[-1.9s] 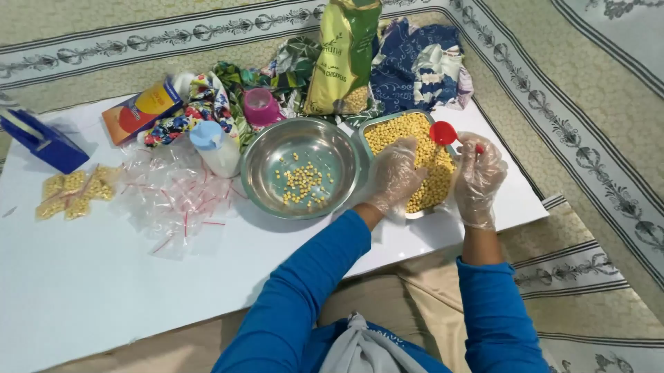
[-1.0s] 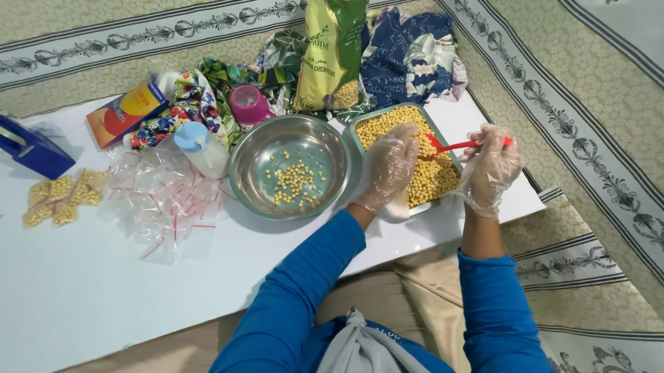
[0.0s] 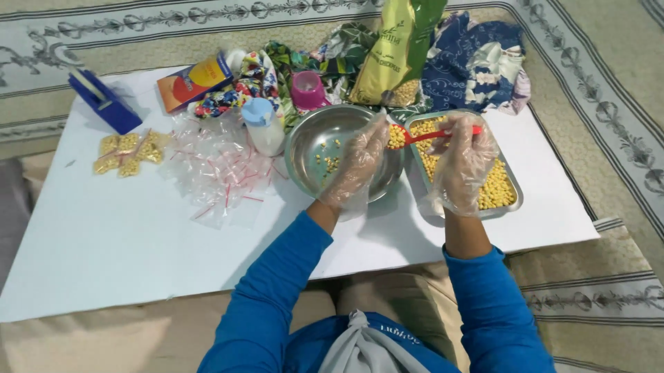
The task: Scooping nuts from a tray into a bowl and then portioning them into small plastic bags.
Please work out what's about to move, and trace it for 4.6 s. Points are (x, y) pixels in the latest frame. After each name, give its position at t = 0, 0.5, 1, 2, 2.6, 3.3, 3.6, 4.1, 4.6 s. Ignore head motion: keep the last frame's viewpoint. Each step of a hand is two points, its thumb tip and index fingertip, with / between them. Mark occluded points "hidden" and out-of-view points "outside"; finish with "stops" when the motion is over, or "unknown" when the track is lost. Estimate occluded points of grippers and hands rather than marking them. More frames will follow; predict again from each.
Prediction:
red plastic scoop: (417, 138) (337, 147) (408, 123) (507, 166) (512, 166) (439, 134) (358, 140) (385, 134) (502, 132)
left hand: (391, 128)/(387, 115) (318, 148)/(334, 140) (388, 131)/(376, 113) (484, 184)/(474, 162) (478, 151)/(477, 137) (401, 120)/(398, 118) (338, 138)/(324, 142) (354, 135)/(343, 113) (454, 147)/(453, 125)
right hand: (464, 119)/(449, 123) (343, 158)/(339, 159) (452, 120)/(437, 125) (526, 168)/(512, 169) (575, 159)/(566, 158) (490, 118)/(477, 121) (378, 138)/(370, 139) (418, 132)/(405, 133) (550, 139)/(538, 134)

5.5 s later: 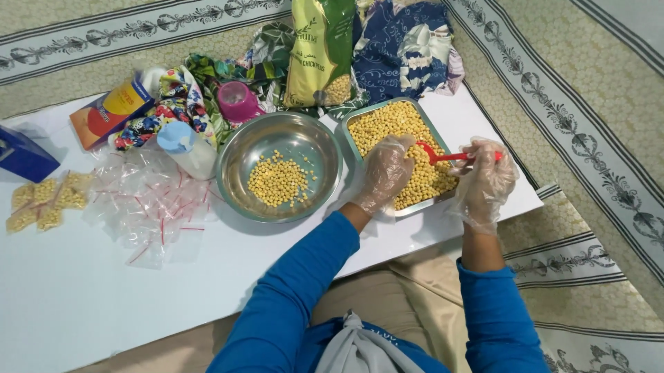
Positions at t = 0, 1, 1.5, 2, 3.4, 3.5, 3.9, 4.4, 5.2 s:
red plastic scoop: (441, 157) (428, 144) (316, 146) (290, 143) (436, 152) (438, 152) (439, 148) (427, 142) (277, 153)
left hand: (410, 156)/(412, 140) (393, 129)/(395, 120) (277, 140)/(271, 125) (274, 143)/(266, 133) (408, 158)/(408, 137) (408, 152)/(407, 133) (412, 133)/(411, 124) (400, 123)/(399, 118) (270, 149)/(263, 140)
right hand: (485, 144)/(473, 146) (482, 127)/(472, 127) (339, 131)/(326, 136) (293, 160)/(287, 155) (469, 136)/(454, 146) (479, 135)/(468, 142) (490, 132)/(484, 134) (475, 121)/(465, 124) (282, 161)/(277, 156)

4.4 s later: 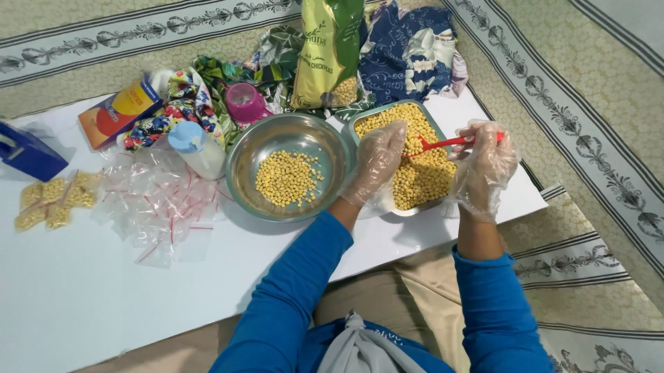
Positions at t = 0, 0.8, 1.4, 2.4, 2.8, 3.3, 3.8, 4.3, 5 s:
red plastic scoop: (434, 145) (289, 153) (347, 129) (415, 135) stops
left hand: (408, 126)/(406, 121) (276, 151)/(270, 142) (328, 133)/(320, 113) (423, 152)/(394, 125) (423, 150)/(395, 127) (392, 157)/(379, 133) (287, 154)/(283, 143) (275, 163)/(277, 170) (218, 134)/(159, 110)
right hand: (484, 126)/(474, 128) (292, 163)/(287, 158) (355, 155)/(348, 150) (424, 168)/(419, 152) (427, 166)/(419, 152) (398, 148)/(390, 133) (283, 144)/(280, 134) (274, 161)/(271, 154) (209, 146)/(212, 128)

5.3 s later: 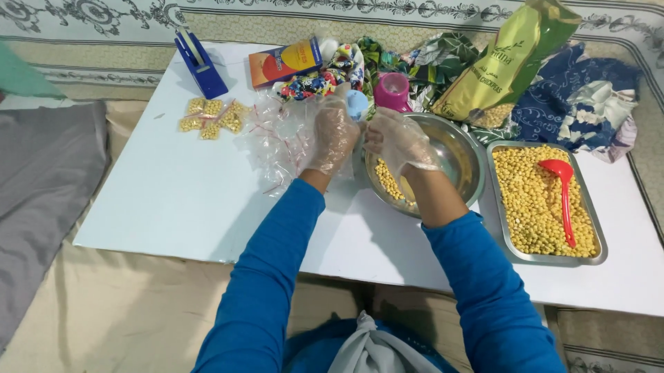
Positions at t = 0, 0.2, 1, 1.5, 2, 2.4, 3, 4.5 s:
white shaker bottle with blue lid: (355, 115) (369, 111) (468, 129) (465, 123) (454, 127) (454, 121) (383, 103) (351, 125)
portion of yellow chickpeas: (389, 179) (389, 179) (389, 179) (389, 179) (389, 179) (389, 179) (389, 179) (412, 196)
left hand: (365, 121)/(343, 100) (390, 112)/(362, 71) (422, 157)/(418, 133) (387, 146)/(405, 133) (416, 130)/(413, 123) (440, 149)/(424, 112) (404, 106)/(375, 67) (406, 170)/(399, 169)
right hand: (372, 118)/(377, 115) (395, 93)/(383, 108) (449, 109)/(503, 90) (444, 108)/(503, 90) (432, 118)/(481, 94) (444, 100)/(485, 99) (406, 77)/(388, 87) (424, 169)/(429, 164)

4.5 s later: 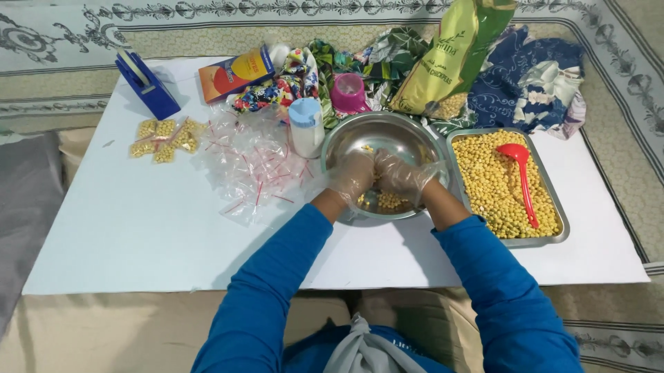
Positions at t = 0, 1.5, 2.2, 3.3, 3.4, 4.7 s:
left hand: (372, 170)/(366, 169) (380, 163)/(384, 168) (350, 196)/(348, 192) (375, 172)/(370, 167) (373, 171)/(365, 167) (372, 176)/(369, 180)
right hand: (394, 165)/(398, 160) (371, 180)/(375, 181) (404, 218)/(393, 174) (369, 179)/(366, 181) (371, 173)/(366, 175) (391, 169)/(423, 183)

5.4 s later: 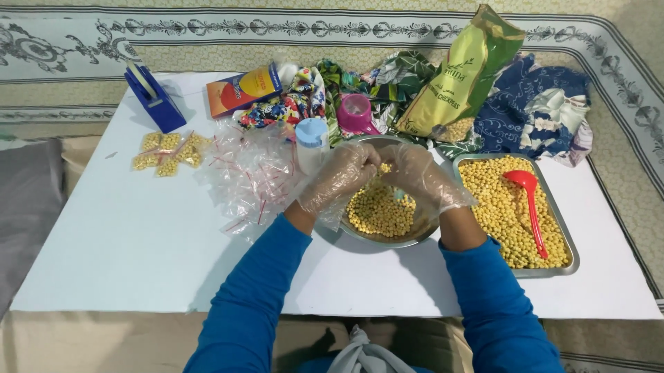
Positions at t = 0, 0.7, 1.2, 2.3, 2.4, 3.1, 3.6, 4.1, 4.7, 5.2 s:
left hand: (376, 169)/(378, 162) (366, 205)/(371, 201) (371, 179)/(377, 172) (364, 171)/(369, 170) (366, 167)/(369, 166) (368, 221)/(356, 192) (364, 183)/(370, 184) (367, 191)/(369, 178) (364, 209)/(371, 200) (369, 183)/(372, 178)
right hand: (377, 176)/(371, 157) (405, 181)/(410, 174) (385, 173)/(399, 173) (382, 182)/(383, 177) (380, 176)/(381, 168) (369, 220)/(368, 178) (394, 196)/(391, 192) (377, 194)/(388, 176) (382, 196)/(386, 204) (392, 181)/(392, 173)

